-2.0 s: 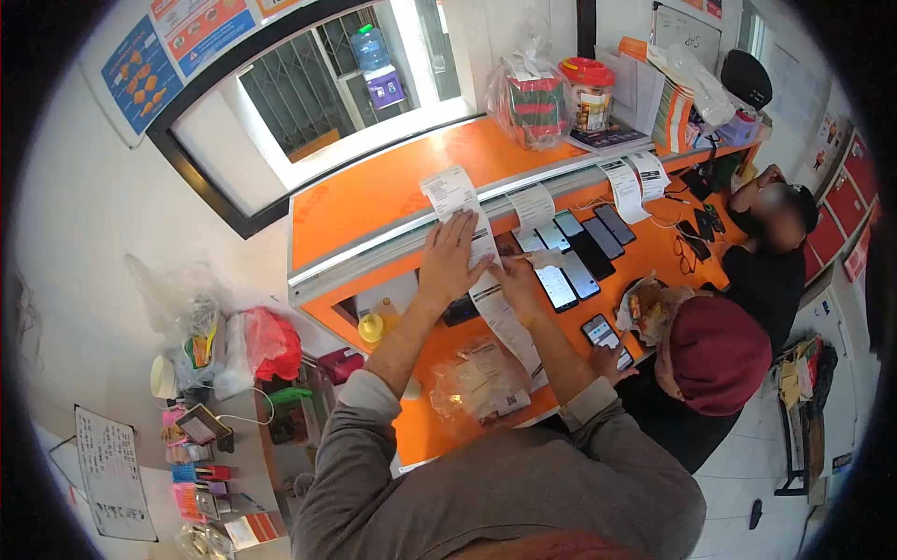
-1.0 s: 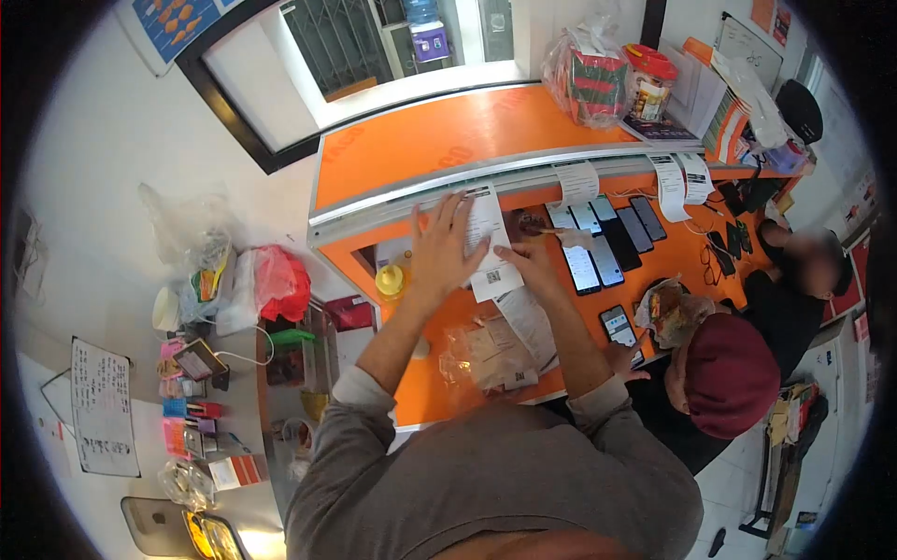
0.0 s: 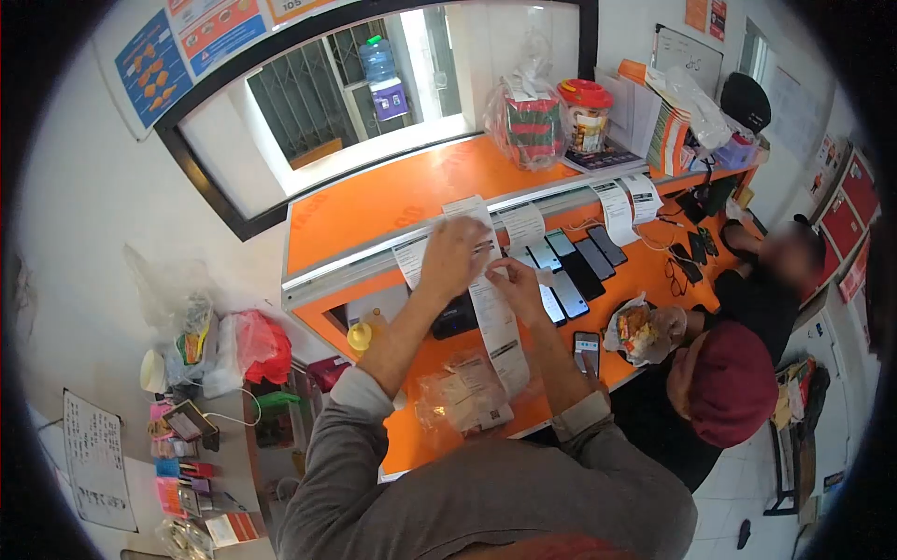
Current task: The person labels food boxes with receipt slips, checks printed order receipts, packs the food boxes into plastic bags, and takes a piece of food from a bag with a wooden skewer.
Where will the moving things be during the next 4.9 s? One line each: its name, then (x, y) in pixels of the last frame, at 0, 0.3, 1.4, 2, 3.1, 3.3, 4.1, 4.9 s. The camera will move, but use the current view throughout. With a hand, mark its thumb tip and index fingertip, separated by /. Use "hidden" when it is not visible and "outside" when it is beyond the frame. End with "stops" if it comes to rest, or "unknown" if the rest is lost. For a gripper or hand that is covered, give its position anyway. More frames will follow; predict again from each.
white printed receipt slip: hidden hidden (486, 259) (459, 215) (468, 242) (479, 267) (465, 247) (465, 247)
white printed receipt slip: hidden hidden hidden hidden (495, 310) (500, 303) (528, 256) (504, 302)
white printed receipt slip: (479, 252) (480, 253) (509, 308) (492, 277) (528, 286) (531, 287) (549, 284) (535, 339)
left hand: (484, 255)/(484, 220) (494, 262)/(483, 231) (487, 264)/(497, 260) (457, 188)/(437, 170) (475, 299)/(486, 283) (495, 336)/(503, 310) (517, 264)/(518, 249) (508, 324)/(521, 316)
right hand: (489, 275)/(488, 270) (487, 276)/(484, 269) (506, 308)/(504, 293) (488, 271)/(501, 258) (505, 288)/(507, 279) (495, 287)/(491, 290) (546, 304)/(579, 253) (549, 350)/(579, 308)

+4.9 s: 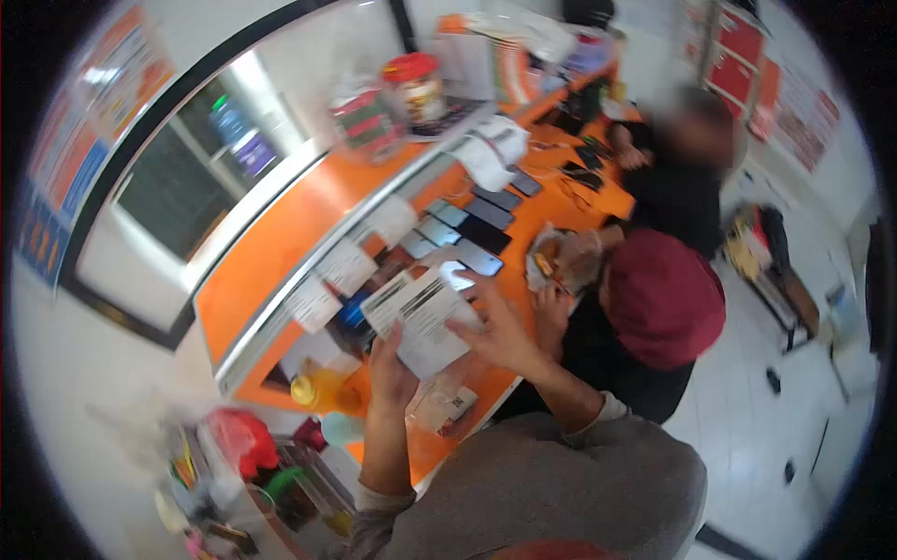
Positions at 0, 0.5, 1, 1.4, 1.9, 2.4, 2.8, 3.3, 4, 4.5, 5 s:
white printed receipt slip: (388, 302) (437, 352) (430, 390) (528, 503) outside hidden hidden hidden hidden hidden hidden
white printed receipt slip: (435, 322) (466, 372) (459, 423) (531, 548) outside hidden hidden hidden hidden hidden hidden
left hand: (402, 321)/(415, 306) (456, 374)/(452, 365) (427, 404)/(440, 401) (524, 514)/(532, 512) outside unknown
right hand: (452, 326)/(460, 274) (471, 377)/(467, 365) (456, 421)/(454, 412) (531, 542)/(532, 533) outside unknown

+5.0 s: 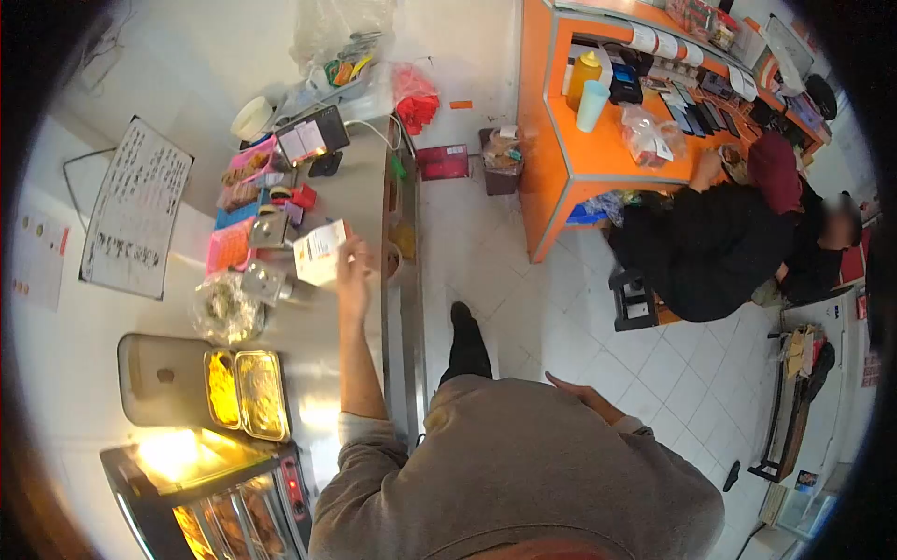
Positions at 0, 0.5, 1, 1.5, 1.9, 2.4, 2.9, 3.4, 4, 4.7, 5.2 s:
clear plastic carrier bag: hidden hidden hidden hidden hidden hidden (411, 58) (490, 74) (536, 128) (599, 158) (590, 119)
left hand: (366, 251)/(361, 239) (477, 160)/(478, 131) (404, 113)/(396, 113) (369, 77)/(368, 77) (394, 78)/(390, 78) (401, 97)/(391, 92) (407, 78)/(405, 83) (503, 67)/(513, 80) (531, 108)/(532, 121) (606, 137)/(610, 143) (565, 120)/(567, 125)
right hand: (547, 373)/(547, 380) (498, 109)/(453, 109) (456, 74)/(452, 82) (387, 78)/(383, 80) (381, 87)/(379, 88) (375, 77)/(375, 79) (442, 38)/(447, 43) (511, 88)/(515, 89) (522, 159)/(528, 159) (621, 194)/(643, 204) (601, 102)/(617, 98)

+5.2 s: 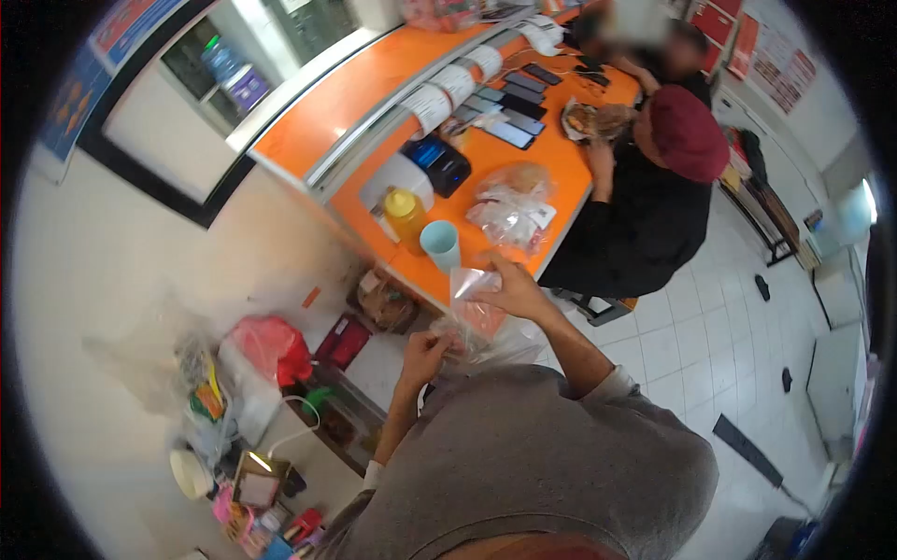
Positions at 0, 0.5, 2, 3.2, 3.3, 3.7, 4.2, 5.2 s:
clear plastic carrier bag: (476, 319) (407, 365) (476, 378) (498, 372) (508, 367) (541, 366) (517, 397) (490, 474)
left hand: (453, 340)/(456, 338) (365, 409)/(358, 419) (449, 424)/(448, 424) (426, 363)/(446, 353) (457, 354)/(464, 336) (492, 349)/(502, 353) (514, 389)/(513, 381) (516, 492)/(489, 469)
right hand: (473, 293)/(481, 260) (454, 309)/(462, 304) (517, 375)/(523, 367) (570, 382)/(564, 375) (572, 351)/(572, 353) (597, 335)/(604, 329) (536, 399)/(509, 359) (505, 469)/(495, 449)

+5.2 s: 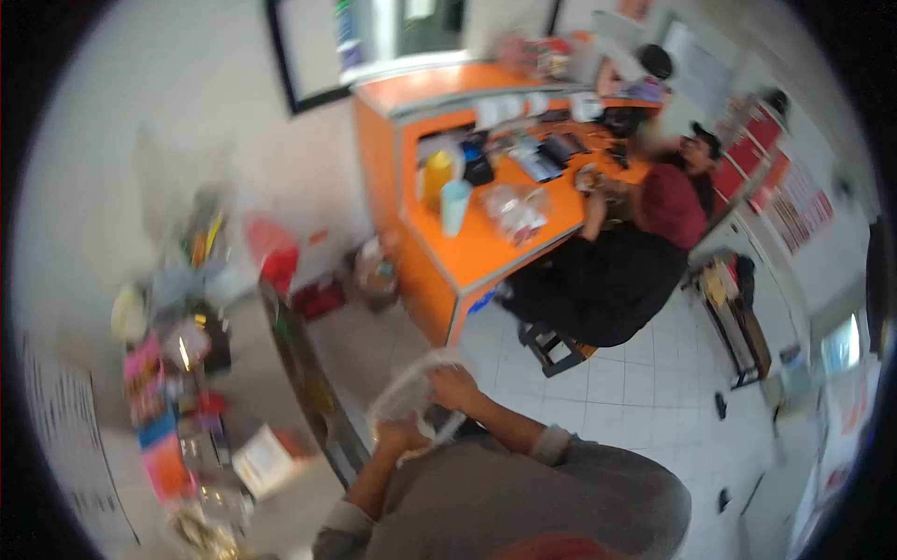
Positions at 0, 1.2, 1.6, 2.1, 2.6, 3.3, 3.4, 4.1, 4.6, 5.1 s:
clear plastic carrier bag: (413, 399) (293, 553) (293, 553) (343, 556) (328, 553) outside outside (271, 488) stops
white and orange food box: (271, 459) (265, 457) (270, 480) (296, 551) outside outside outside (271, 479) stops
left hand: (428, 442)/(411, 412) (288, 501)/(288, 502) (270, 491)/(273, 489) outside outside outside outside (202, 524)/(196, 530) (138, 360)/(137, 363) (161, 309)/(157, 304)
right hand: (430, 397)/(429, 372) (261, 452)/(261, 437) (265, 464)/(273, 466) (299, 547)/(306, 544) (266, 536)/(250, 513) outside outside (218, 419)/(210, 411) (296, 262)/(293, 254) (303, 222)/(307, 214)

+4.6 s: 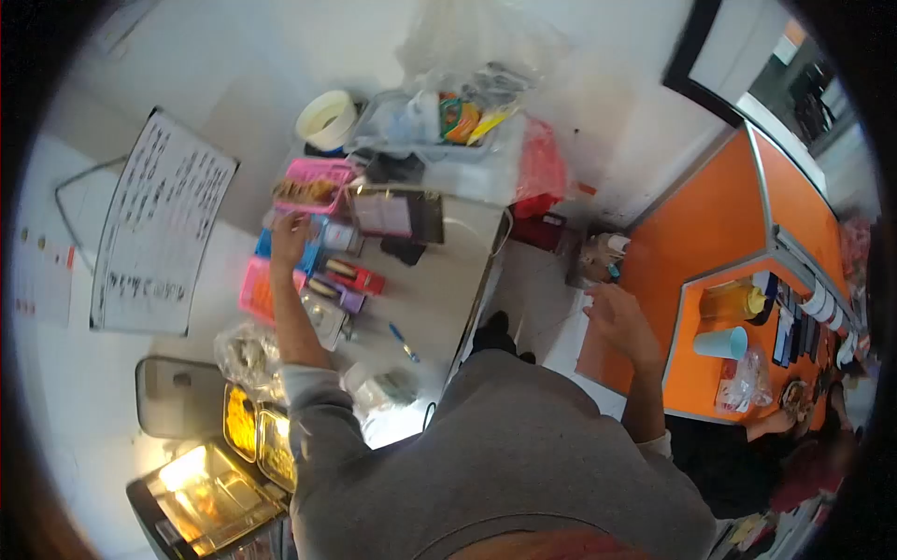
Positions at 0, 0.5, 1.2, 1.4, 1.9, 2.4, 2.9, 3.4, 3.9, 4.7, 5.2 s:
small clear plastic bag: hidden hidden (315, 184) (297, 198) (356, 137) (466, 285) (371, 428) (322, 458) (325, 451) (347, 407) (355, 431)
left hand: (306, 219)/(303, 215) (370, 153)/(367, 143) (294, 185)/(288, 185) (291, 170)/(290, 172) (343, 110)/(363, 94) (408, 255)/(432, 240) (382, 446)/(379, 429) (311, 468)/(311, 461) (304, 467)/(309, 462) (374, 430)/(366, 409) (348, 422)/(366, 398)
right hand: (590, 312)/(592, 294) (625, 259)/(633, 250) (599, 264)/(606, 253) (591, 252)/(596, 239) (453, 222)/(459, 162) (508, 290)/(504, 281) (389, 438)/(371, 433) (336, 458)/(333, 454) (338, 446)/(337, 440) (358, 447)/(344, 407) (343, 448)/(338, 410)

